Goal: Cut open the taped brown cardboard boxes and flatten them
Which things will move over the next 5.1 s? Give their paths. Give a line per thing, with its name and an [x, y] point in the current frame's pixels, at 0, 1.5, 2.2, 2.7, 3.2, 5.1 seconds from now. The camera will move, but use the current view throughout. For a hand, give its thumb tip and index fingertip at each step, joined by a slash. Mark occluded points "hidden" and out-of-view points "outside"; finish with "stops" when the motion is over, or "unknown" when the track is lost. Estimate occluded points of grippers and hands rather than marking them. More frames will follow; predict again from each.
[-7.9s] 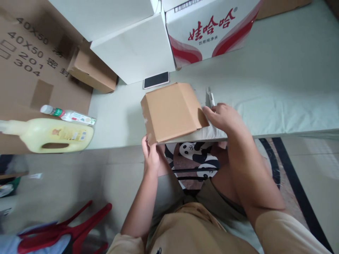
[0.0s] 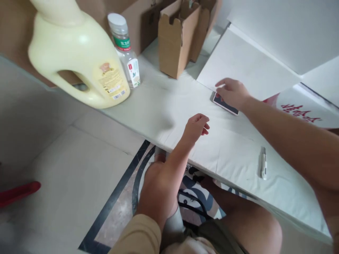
brown cardboard box: [177, 41] [261, 158] [232, 148] [243, 156] [248, 157] [244, 122]
left hand: [208, 119]/[208, 123] [246, 144]/[251, 131] [255, 131]/[245, 132] [249, 136]/[254, 126] [251, 138]/[256, 132] [227, 117]/[223, 123]

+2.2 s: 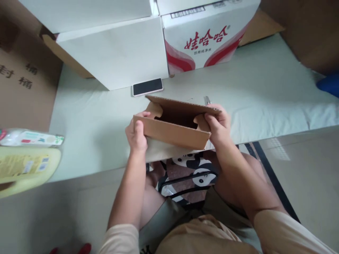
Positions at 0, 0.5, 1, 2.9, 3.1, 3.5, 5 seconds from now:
white utility knife: [208, 101] [208, 101] [208, 101] [208, 101] [208, 101] [208, 101] [202, 110]
brown cardboard box: [176, 125] [182, 128] [182, 129] [168, 95] [177, 104] [174, 121] [176, 129]
left hand: [135, 119]/[148, 116] [142, 124]/[141, 110] [144, 125]/[147, 114] [126, 116]/[144, 115] [145, 118]/[159, 129] [148, 115]/[146, 109] [136, 116]/[139, 110]
right hand: [204, 113]/[204, 110] [206, 122]/[196, 123] [202, 125]/[194, 125] [184, 140]/[177, 116] [190, 142]/[183, 117] [183, 138]/[171, 126] [200, 117]/[193, 111]

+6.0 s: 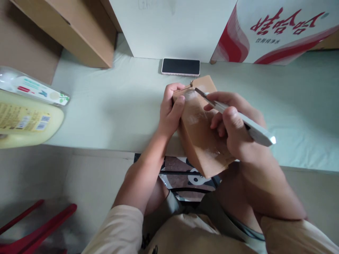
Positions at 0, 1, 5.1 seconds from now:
white utility knife: [238, 119] [281, 146] hidden
brown cardboard box: [204, 131] [205, 127] [207, 97]
left hand: [183, 99]/[183, 89] [180, 96]/[182, 88] [168, 95]/[164, 103]
right hand: [224, 108]/[203, 101] [264, 116]/[224, 126] [209, 131]/[213, 134]

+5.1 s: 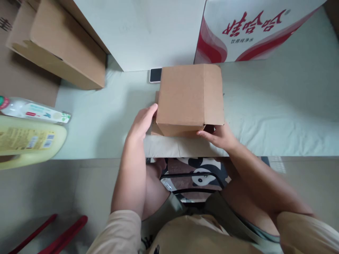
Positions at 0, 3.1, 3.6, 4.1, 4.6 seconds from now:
brown cardboard box: [190, 100] [202, 131] [203, 94] [314, 115] [310, 46]
left hand: [154, 103]/[153, 110] [171, 116]/[172, 115] [151, 96]/[159, 97] [160, 102]/[163, 104] [158, 96]/[161, 100]
right hand: [196, 132]/[202, 133] [233, 101]/[232, 104] [259, 139]/[248, 143] [313, 152]/[335, 160] unknown

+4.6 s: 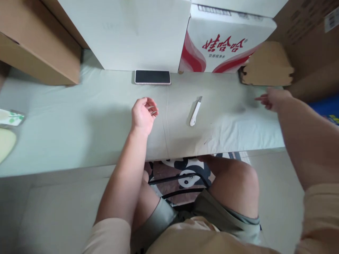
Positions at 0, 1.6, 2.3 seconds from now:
brown cardboard box: [37, 46] outside [175, 124]
left hand: [147, 98]/[150, 102] [75, 107]/[73, 117] [119, 112]/[131, 105]

